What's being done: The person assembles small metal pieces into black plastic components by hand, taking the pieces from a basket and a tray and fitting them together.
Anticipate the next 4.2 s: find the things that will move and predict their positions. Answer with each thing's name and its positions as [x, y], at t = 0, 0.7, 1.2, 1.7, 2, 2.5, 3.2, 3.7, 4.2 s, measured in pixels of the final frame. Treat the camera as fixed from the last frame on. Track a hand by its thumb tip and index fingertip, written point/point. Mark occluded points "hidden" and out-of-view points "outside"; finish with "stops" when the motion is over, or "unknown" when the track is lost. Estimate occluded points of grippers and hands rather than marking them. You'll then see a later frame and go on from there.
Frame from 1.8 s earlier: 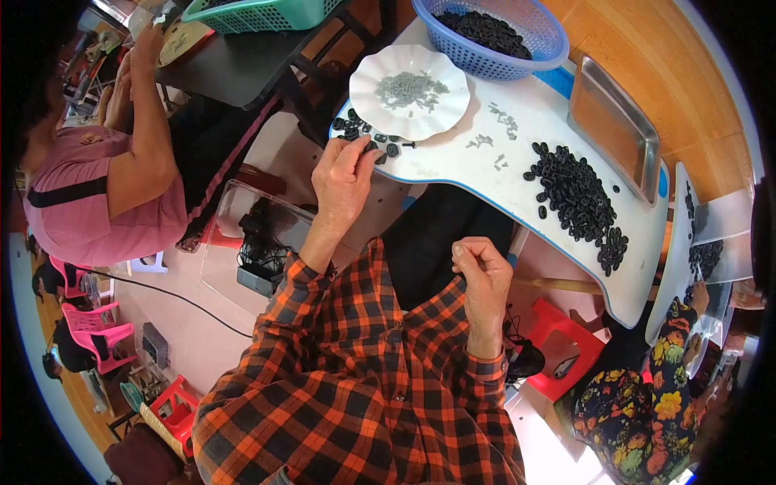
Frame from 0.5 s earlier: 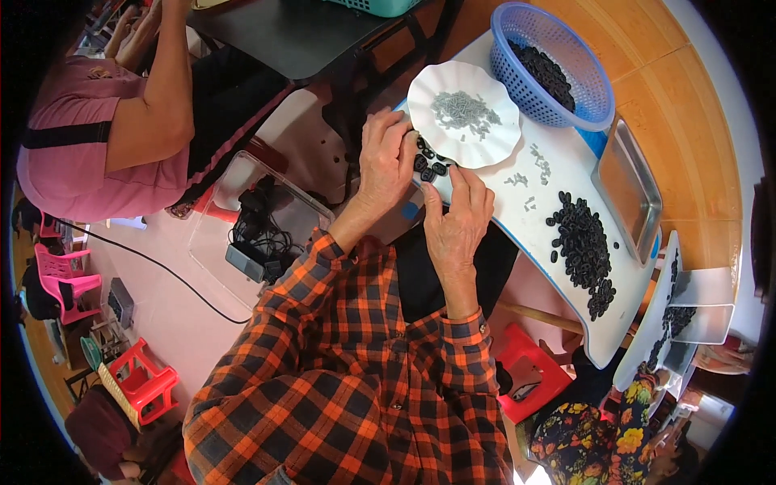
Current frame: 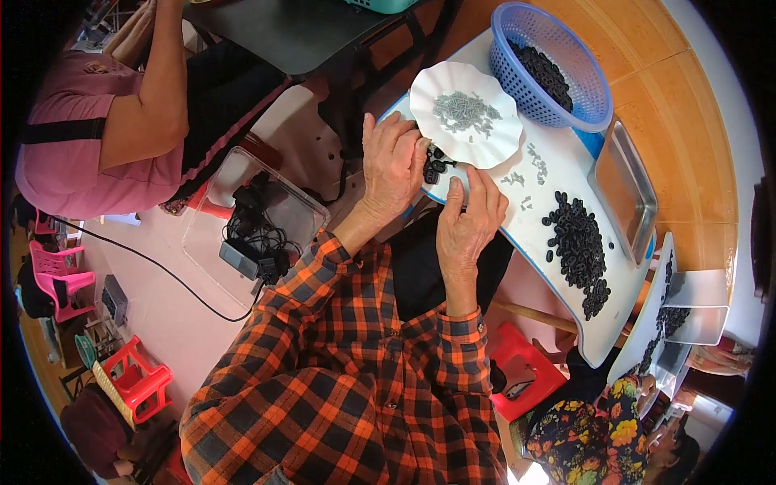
bunch of black plastic pieces: [434, 164] [432, 161] [408, 147] [405, 145] [402, 141] [399, 144] [391, 141] [400, 182] [406, 209]
white scalloped plate of small metal pieces: [466, 114] [466, 114] [457, 103] stops
left hand: [422, 142]/[418, 132] [428, 150]/[427, 134] [366, 134]/[388, 135] [368, 133]/[405, 136] [375, 142]/[414, 150] [398, 169]/[407, 172] [401, 180]/[412, 177] [391, 162]/[404, 162] [405, 185]/[416, 190]
right hand: [456, 183]/[472, 168] [429, 172]/[445, 148] [408, 157]/[435, 138] [399, 145]/[428, 133] [407, 150]/[421, 140] [394, 185]/[401, 181] [381, 181]/[381, 170] [386, 170]/[389, 153] [414, 202]/[411, 195]

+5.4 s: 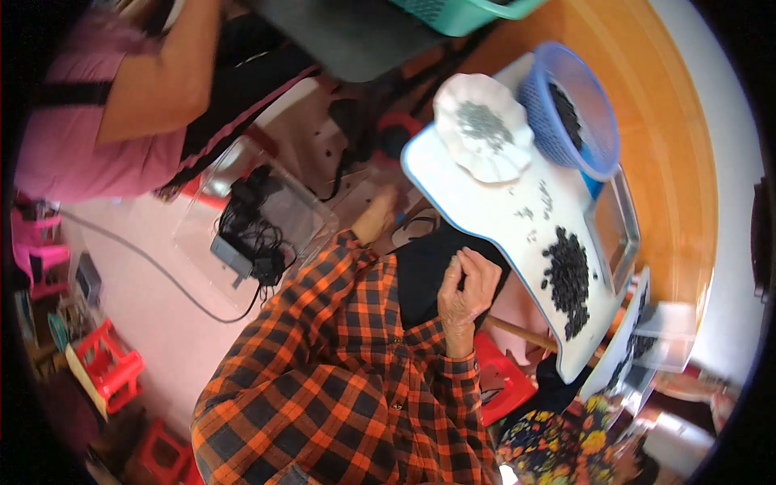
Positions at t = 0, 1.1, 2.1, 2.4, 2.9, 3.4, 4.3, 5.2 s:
left hand: [401, 189]/[404, 186] [434, 139]/[433, 123] [435, 180]/[440, 159] [473, 240]/[490, 228] [503, 265]/[515, 257] [510, 290]/[516, 286] unknown
right hand: [460, 260]/[463, 255] [506, 221]/[515, 210] [522, 266]/[530, 260] [520, 266]/[524, 262] [512, 266]/[522, 267] [517, 292]/[516, 293] [547, 291]/[554, 287] [545, 279]/[556, 278]

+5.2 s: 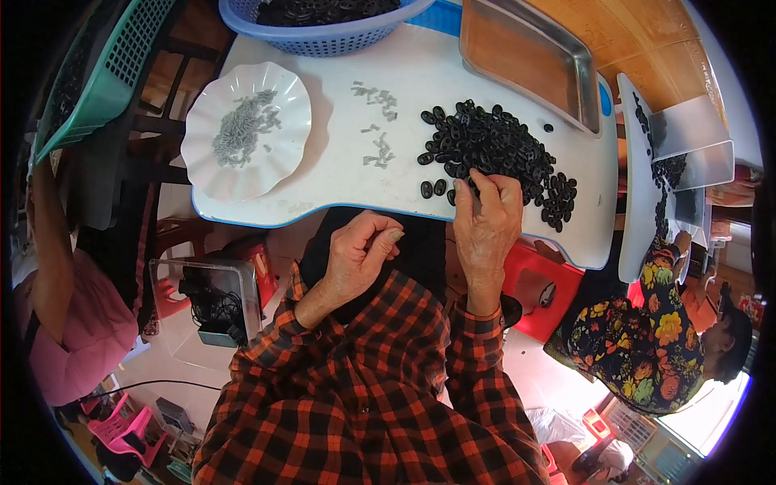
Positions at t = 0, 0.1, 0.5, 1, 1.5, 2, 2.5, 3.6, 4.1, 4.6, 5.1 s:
black oval plastic component: hidden hidden hidden [448, 201] [420, 199] stops
right hand: [463, 186]/[478, 174] [462, 184]/[477, 172] [463, 183]/[471, 178] [452, 213]/[457, 210] [447, 212]/[451, 207] [456, 195]/[460, 188] [460, 189]/[466, 185] [413, 241]/[418, 231] [422, 244]/[426, 237] [488, 198]/[494, 192] [482, 204]/[485, 195]

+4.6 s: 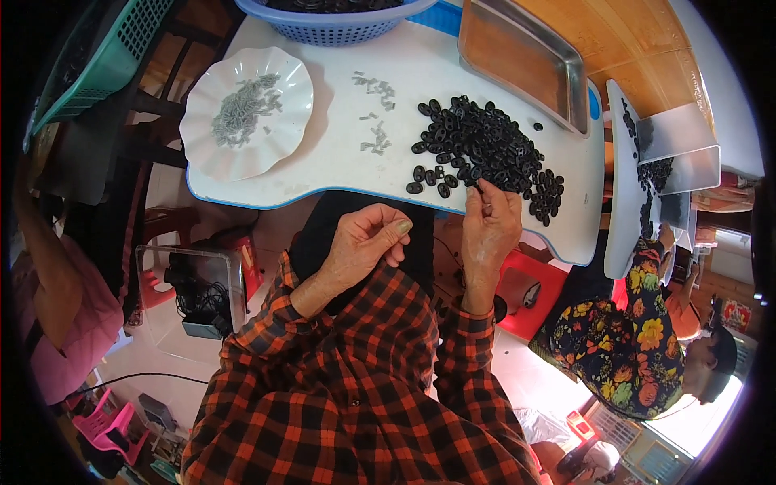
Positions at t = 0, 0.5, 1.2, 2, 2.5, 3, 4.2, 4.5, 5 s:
black oval plastic component: hidden hidden [462, 191] [415, 219] [414, 223] stops
left hand: [403, 224]/[409, 226] [403, 222]/[407, 224] [399, 218]/[408, 224] [392, 213]/[404, 221] [394, 217]/[406, 223] [391, 213]/[403, 222] [394, 218]/[401, 224] stops
right hand: [478, 191]/[483, 185] [472, 196]/[474, 187] [468, 199]/[472, 195] [420, 227]/[420, 213] [417, 229]/[416, 218] [416, 231]/[420, 221] [413, 231]/[418, 223] [409, 235]/[413, 229] [413, 232]/[420, 221]

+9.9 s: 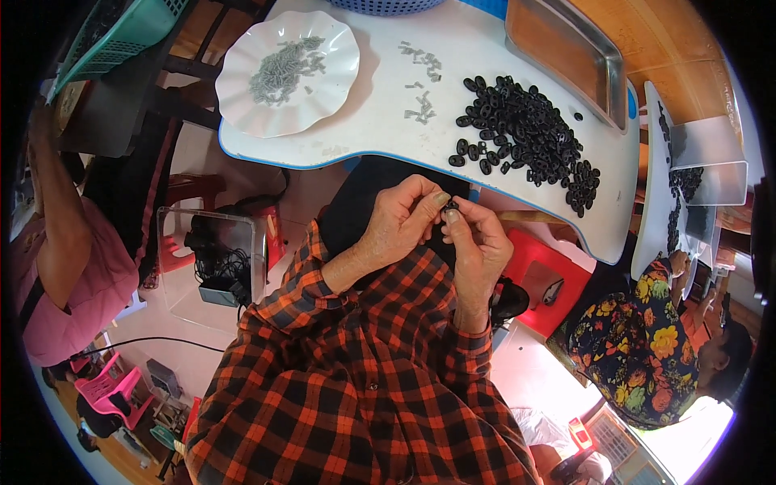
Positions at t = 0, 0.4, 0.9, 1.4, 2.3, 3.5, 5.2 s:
black oval plastic component: [456, 160] [456, 160] [456, 160] [456, 160] [452, 162] [452, 194] [450, 200]
black oval plastic component: [451, 205] [453, 205] [455, 204] [456, 206] [479, 203] [464, 213] [464, 215]
left hand: [441, 197]/[442, 205] [442, 198]/[442, 205] [440, 196]/[444, 204] [445, 201]/[446, 207] [450, 168]/[448, 155] [446, 204]/[457, 189] [448, 214]/[459, 186]
right hand: [452, 214]/[457, 201] [454, 213]/[458, 201] [467, 211]/[463, 196] [460, 212]/[458, 202] [486, 210]/[482, 202] [472, 219]/[478, 206] [474, 216]/[475, 203]

